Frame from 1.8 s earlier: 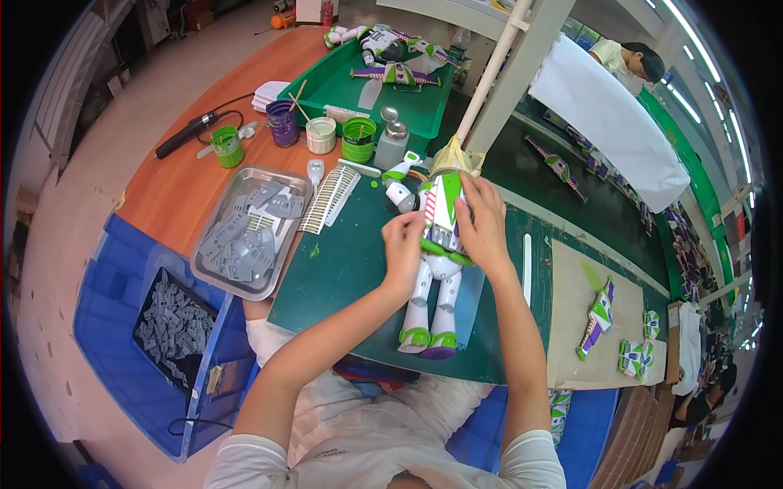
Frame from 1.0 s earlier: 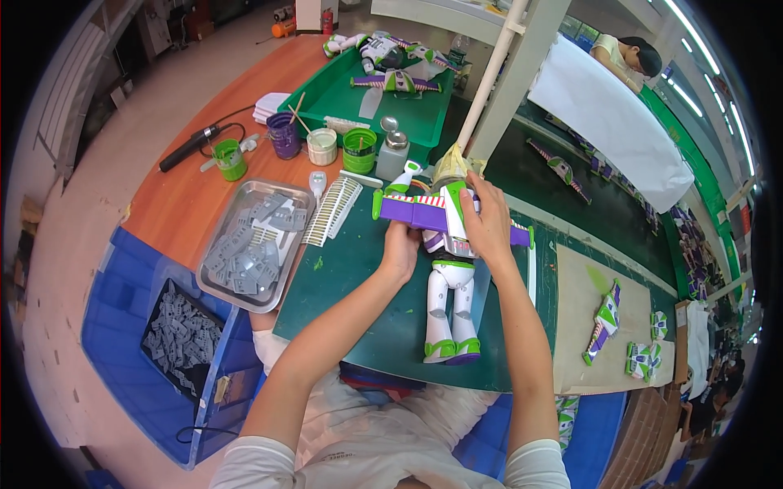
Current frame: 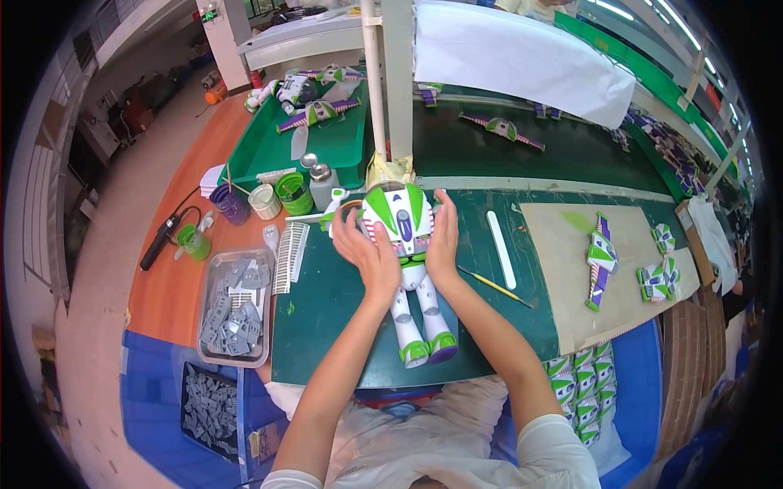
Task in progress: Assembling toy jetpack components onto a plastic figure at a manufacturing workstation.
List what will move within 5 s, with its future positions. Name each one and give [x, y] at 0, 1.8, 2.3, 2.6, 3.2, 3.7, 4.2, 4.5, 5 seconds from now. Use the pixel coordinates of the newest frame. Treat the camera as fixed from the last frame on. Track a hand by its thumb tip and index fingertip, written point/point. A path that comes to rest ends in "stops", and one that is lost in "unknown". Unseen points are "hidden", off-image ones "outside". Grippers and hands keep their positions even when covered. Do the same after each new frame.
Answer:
white, green and purple toy jetpack: [400, 218] [616, 380] hidden hidden hidden hidden hidden hidden hidden
white, green and purple toy jetpack: [601, 258] [601, 258] [583, 264] [509, 227] [453, 196] [448, 209] [446, 201] [441, 204] [445, 243]
white flat sanding file: [500, 249] [500, 249] [500, 249] [497, 256] [488, 276] [483, 290] [473, 291] [483, 298] [536, 252]
left hand: [385, 232]/[363, 215] [532, 350]/[535, 325] [554, 280]/[555, 280] [509, 306]/[516, 288] [457, 288]/[444, 267] [449, 300]/[436, 277] [447, 298]/[435, 275] [441, 299]/[430, 273] [426, 305]/[417, 304]
right hand: [446, 210]/[438, 196] [606, 386]/[618, 382] [568, 313]/[568, 309] [493, 252]/[501, 235] [498, 287]/[487, 270] [479, 301]/[461, 284] [472, 301]/[456, 289] [481, 305]/[464, 293] [510, 241]/[529, 206]

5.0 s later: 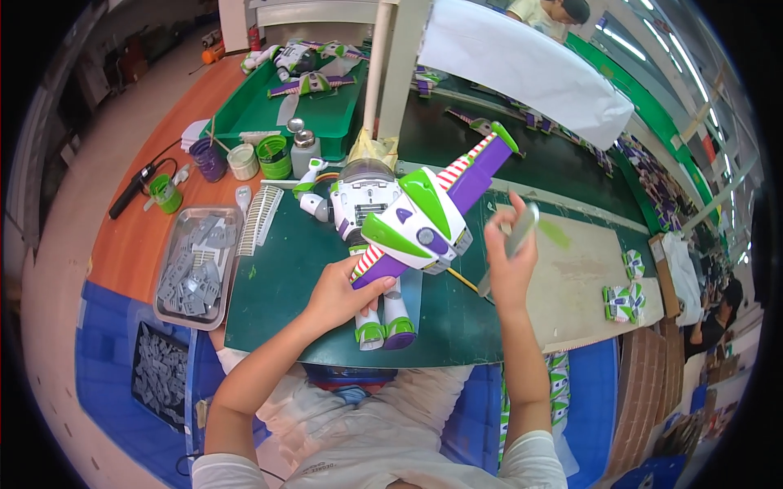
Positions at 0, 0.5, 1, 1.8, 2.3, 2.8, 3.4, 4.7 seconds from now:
white, green and purple toy jetpack: [420, 224] [403, 267] [386, 297] [389, 298] [383, 310] [264, 372] [269, 361] [280, 355]
white flat sanding file: [511, 244] [472, 237] [474, 271] [470, 272] [462, 282] [360, 359] [364, 362] [358, 347]
left hand: [393, 282]/[383, 281] [430, 215]/[433, 216] [420, 244]/[428, 249] [416, 245]/[423, 251] [406, 257]/[414, 265] [302, 333]/[307, 329] [312, 321]/[314, 320] [311, 317]/[307, 320]
right hand: [487, 230]/[511, 199] [447, 220]/[455, 199] [459, 275]/[433, 259] [453, 276]/[425, 256] [441, 293]/[412, 273] [348, 367]/[315, 347] [346, 365]/[315, 337] [340, 352]/[323, 324]

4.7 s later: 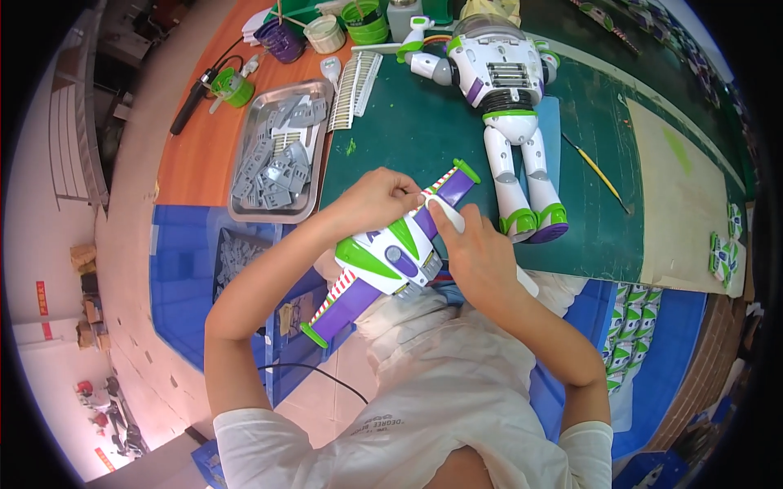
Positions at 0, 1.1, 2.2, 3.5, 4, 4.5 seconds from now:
white, green and purple toy jetpack: [389, 252] [387, 249] [382, 266] [405, 333] stops
white flat sanding file: [477, 241] [473, 247] [478, 240] [460, 245] [456, 257] [454, 246]
left hand: [423, 200]/[417, 205] [419, 199]/[417, 202] [413, 212]/[429, 199] [418, 271]/[421, 277] [424, 265]/[421, 271] [425, 264]/[421, 273]
right hand: [457, 246]/[439, 209] [450, 246]/[436, 209] [463, 236]/[445, 201] [453, 251]/[434, 227] [461, 273]/[431, 244] [453, 260]/[429, 230]

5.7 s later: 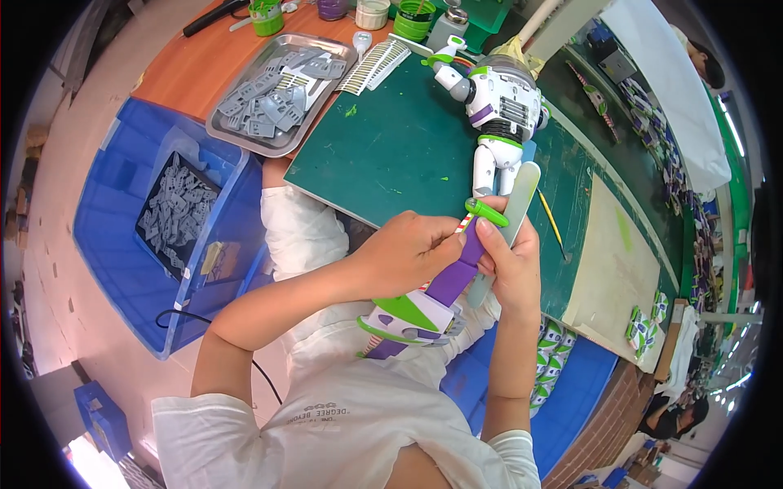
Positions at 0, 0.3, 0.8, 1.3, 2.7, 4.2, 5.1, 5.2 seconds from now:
white, green and purple toy jetpack: [412, 317] [392, 292] [375, 293] [379, 295] [390, 308] [416, 308] [423, 310] [426, 311]
white flat sanding file: [507, 230] [467, 222] [410, 207] [393, 197] [578, 196] [435, 244] [581, 207] [583, 211]
left hand: [461, 239]/[445, 259] [417, 228]/[416, 241] [385, 225]/[383, 251] [387, 223]/[382, 247] [418, 217]/[403, 239] [455, 266]/[458, 249] [471, 231]/[448, 266] [481, 240]/[458, 272]
right hand: [479, 223]/[476, 203] [461, 224]/[466, 187] [417, 233]/[388, 208] [402, 220]/[376, 197] [574, 224]/[580, 202] [461, 270]/[454, 240] [566, 229]/[564, 214] [539, 220]/[530, 208]

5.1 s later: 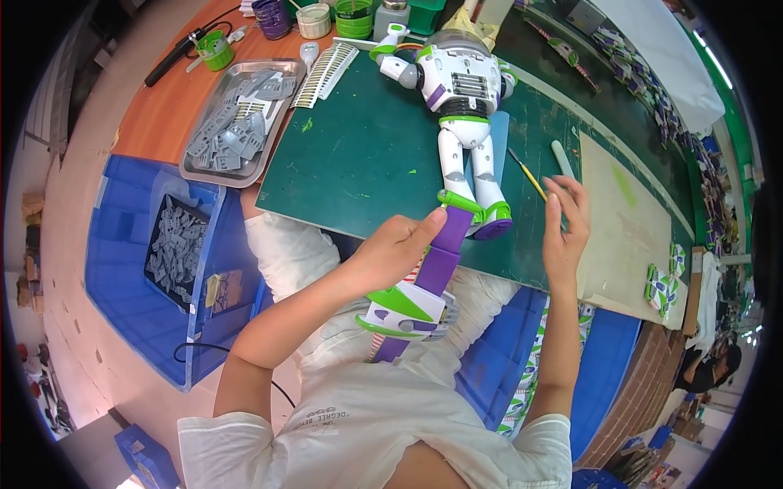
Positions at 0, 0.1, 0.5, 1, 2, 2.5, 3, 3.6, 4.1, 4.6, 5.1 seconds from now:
white, green and purple toy jetpack: [407, 312] [409, 313] [440, 309] [469, 304] [503, 155] [496, 165] [503, 161] [481, 114] [454, 73] [466, 66] [474, 72]
left hand: [442, 222]/[428, 262] [455, 230]/[438, 267] [511, 245]/[490, 266] [534, 234]/[494, 252] [370, 97]/[368, 125] [366, 86]/[374, 136] [376, 61]/[390, 110] [423, 94]/[448, 91] [415, 70]/[415, 68] [381, 66]/[396, 62] [465, 66]/[466, 47]
right hand: [550, 199]/[546, 182] [514, 196]/[503, 184] [544, 214]/[534, 226] [554, 204]/[542, 220] [614, 189]/[608, 188] [613, 178]/[585, 190] [503, 168]/[496, 139] [491, 106]/[500, 73] [460, 49]/[457, 28] [470, 39]/[473, 31] [480, 38]/[479, 30]

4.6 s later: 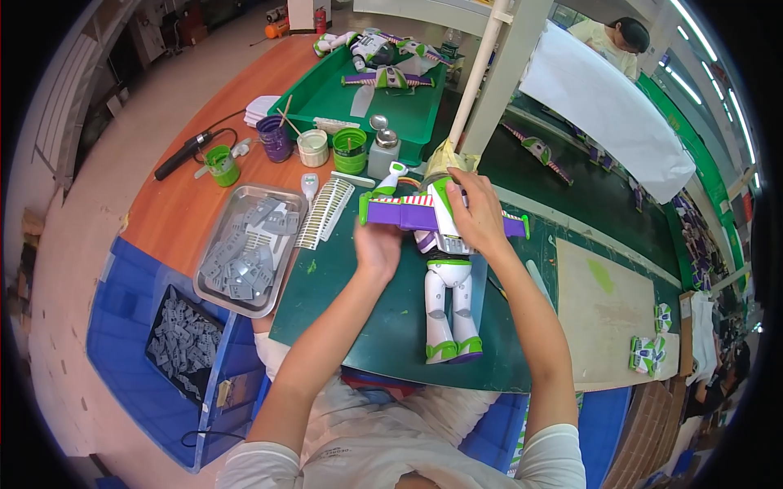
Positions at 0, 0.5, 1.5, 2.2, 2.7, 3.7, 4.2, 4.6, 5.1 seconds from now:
white, green and purple toy jetpack: [449, 213] [456, 221] [543, 390] [559, 466] hidden hidden hidden hidden hidden
white, green and purple toy jetpack: [538, 150] [538, 150] [538, 150] [538, 150] [538, 150] [538, 173] [502, 306] [481, 297] [491, 302]
left hand: [374, 207]/[387, 201] [448, 220]/[449, 201] [514, 396]/[550, 340] [528, 294]/[526, 277] [529, 253]/[525, 246] [552, 178]/[556, 191] [439, 334]/[456, 317] [374, 273]/[379, 299] [405, 322]/[400, 328]
right hand: [453, 187]/[455, 173] [462, 184]/[461, 170] [511, 401]/[520, 390] [556, 460]/[559, 478] [592, 444]/[587, 448] [550, 205]/[554, 191] [586, 264]/[569, 273] [568, 266]/[550, 277] [583, 261]/[565, 268]

